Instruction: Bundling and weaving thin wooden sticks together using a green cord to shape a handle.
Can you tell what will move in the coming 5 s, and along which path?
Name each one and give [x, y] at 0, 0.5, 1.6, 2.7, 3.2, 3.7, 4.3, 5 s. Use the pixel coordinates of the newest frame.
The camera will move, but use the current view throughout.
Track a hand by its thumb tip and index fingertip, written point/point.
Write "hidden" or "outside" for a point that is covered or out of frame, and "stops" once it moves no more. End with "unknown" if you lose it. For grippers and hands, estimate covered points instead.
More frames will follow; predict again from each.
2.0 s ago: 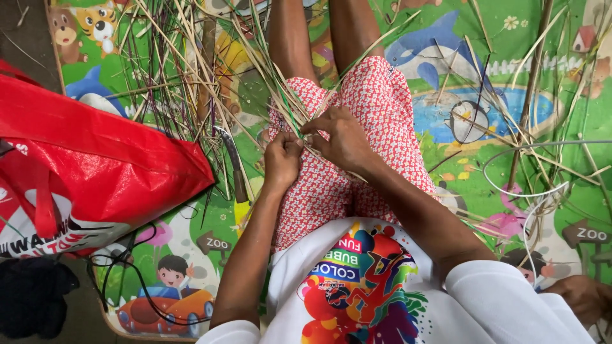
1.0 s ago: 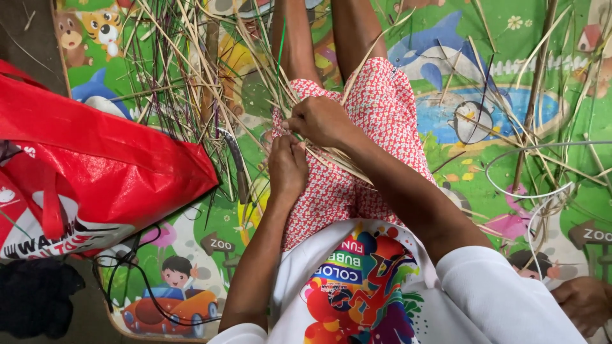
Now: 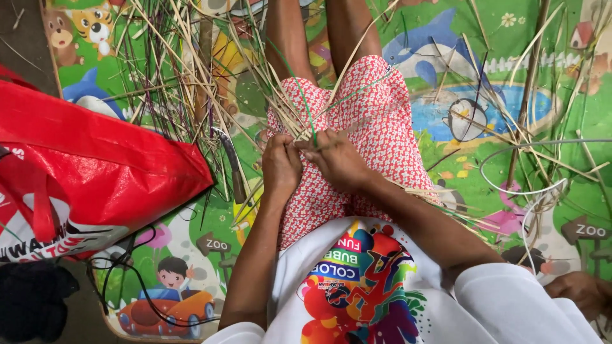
right hand: [306, 153]/[313, 148] [308, 166]/[313, 158] [316, 137]/[316, 131] [280, 128]/[267, 109] [294, 124]/[297, 124] [301, 149]/[298, 142] [314, 147]/[314, 142] [304, 147]/[305, 147]

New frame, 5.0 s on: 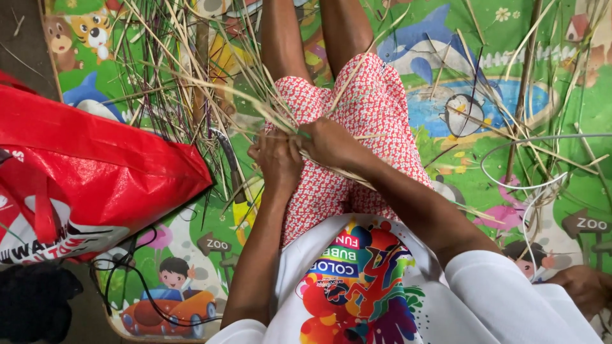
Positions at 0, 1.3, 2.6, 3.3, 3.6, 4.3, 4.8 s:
right hand: [300, 145]/[301, 145] [284, 133]/[287, 127] [306, 140]/[311, 135] [306, 128]/[311, 121] [307, 142]/[304, 137] [387, 46]/outside [285, 175]/[297, 159]

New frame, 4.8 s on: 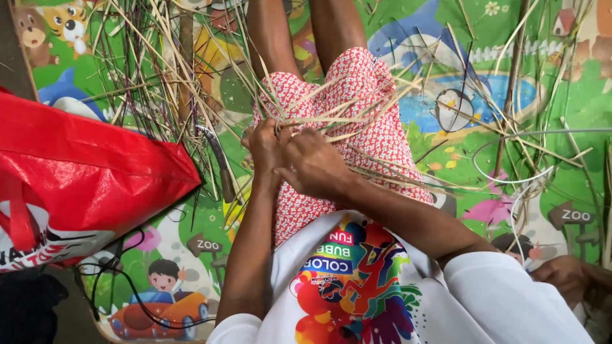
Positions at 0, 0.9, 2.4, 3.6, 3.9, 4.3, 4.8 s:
bundle of thin sticks with green cord: [284, 132] [293, 140] [291, 139] [287, 138] [284, 143] [282, 145] [285, 134]
left hand: [293, 129]/[282, 132] [228, 93]/[224, 98] [288, 138]/[282, 143] [287, 144]/[274, 124] [269, 140]/[258, 116] [236, 133]/[271, 117] [259, 97]/[270, 108]
right hand: [276, 171]/[288, 155] [297, 154]/[309, 137] [294, 154]/[304, 138] [286, 153]/[292, 146] [287, 162]/[281, 142] [298, 158]/[288, 135] [308, 157]/[306, 124]

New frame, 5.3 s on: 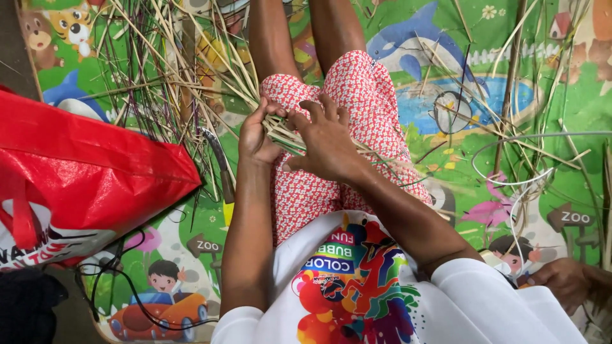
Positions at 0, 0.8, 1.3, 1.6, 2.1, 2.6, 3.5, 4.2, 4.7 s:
bundle of thin sticks with green cord: [281, 132] [272, 129] [270, 130] [282, 135] [298, 148] [290, 143] [300, 143] [302, 139] [294, 124]
left hand: [258, 95]/[263, 108] [257, 101]/[260, 111] [256, 104]/[261, 109] [254, 100]/[257, 95] [189, 45]/[199, 40] [219, 86]/[258, 80] [284, 97]/[295, 103] outside [209, 61]/[194, 67]
right hand: [285, 166]/[293, 131] [281, 208]/[276, 201] [270, 234]/[290, 143] [299, 155]/[304, 107] [310, 168]/[318, 169] [293, 156]/[298, 164] [344, 193]/[368, 123] [312, 159]/[317, 142] [367, 23]/outside

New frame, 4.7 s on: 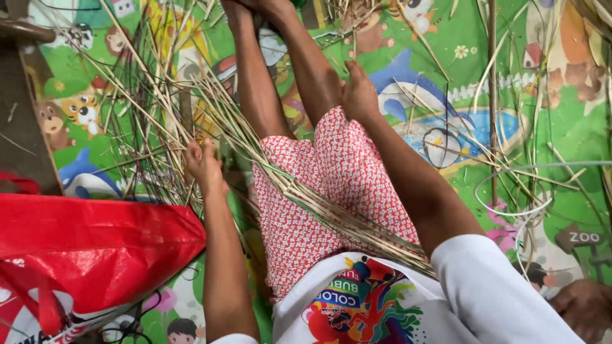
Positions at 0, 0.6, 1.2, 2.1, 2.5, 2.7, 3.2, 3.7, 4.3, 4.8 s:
single long pale strip: hidden [338, 102] [311, 101] [222, 194] [94, 234] [148, 210] [257, 159] [274, 142] stops
left hand: [205, 137]/[192, 142] [231, 143]/[227, 134] [268, 169]/[267, 169] [97, 333]/[120, 330] outside/[7, 337] [167, 245]/[153, 243] [194, 214]/[185, 205] [257, 181]/[259, 179] [173, 227]/[174, 224] [153, 264]/[151, 261]
right hand: [346, 85]/[346, 63] [333, 111]/[331, 108] [280, 167]/[283, 167] [336, 96]/[332, 97] [358, 98]/[360, 102] [291, 150]/[280, 161] [335, 94]/[333, 93] [270, 153]/[272, 155] [364, 60]/[363, 64] [405, 23]/[402, 31]

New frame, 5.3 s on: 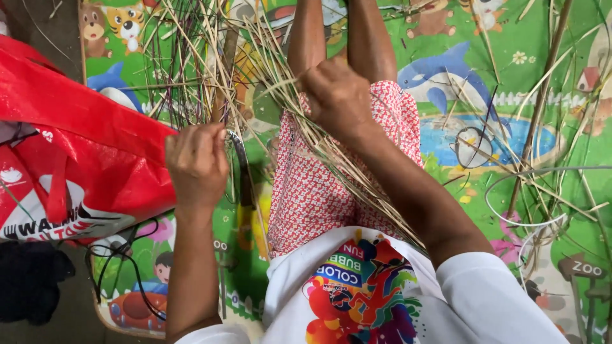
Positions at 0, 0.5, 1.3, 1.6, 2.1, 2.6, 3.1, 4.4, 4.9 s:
single long pale strip: [268, 92] [247, 93] [382, 15] [397, 30] [356, 61] [353, 60] [352, 60] [356, 62] [346, 70]
red plastic tote bag: [88, 151] [88, 151] [88, 151] [88, 151] [88, 151] [88, 151] [88, 151] [65, 191] [85, 185]
left hand: [218, 129]/[218, 126] [195, 132]/[192, 126] [225, 142]/[227, 137] [234, 189]/[243, 184] [241, 180]/[241, 181] [144, 172]/[144, 178] [153, 132]/[153, 135] [225, 208]/[206, 210] [229, 166]/[216, 158]
right hand: [310, 75]/[308, 86] [296, 71]/[301, 74] [485, 14]/[473, 13] [380, 62]/[375, 65] [354, 98]/[353, 97] [353, 100]/[351, 100] [351, 103]/[350, 103] [353, 108]/[351, 107] [345, 112]/[343, 111]

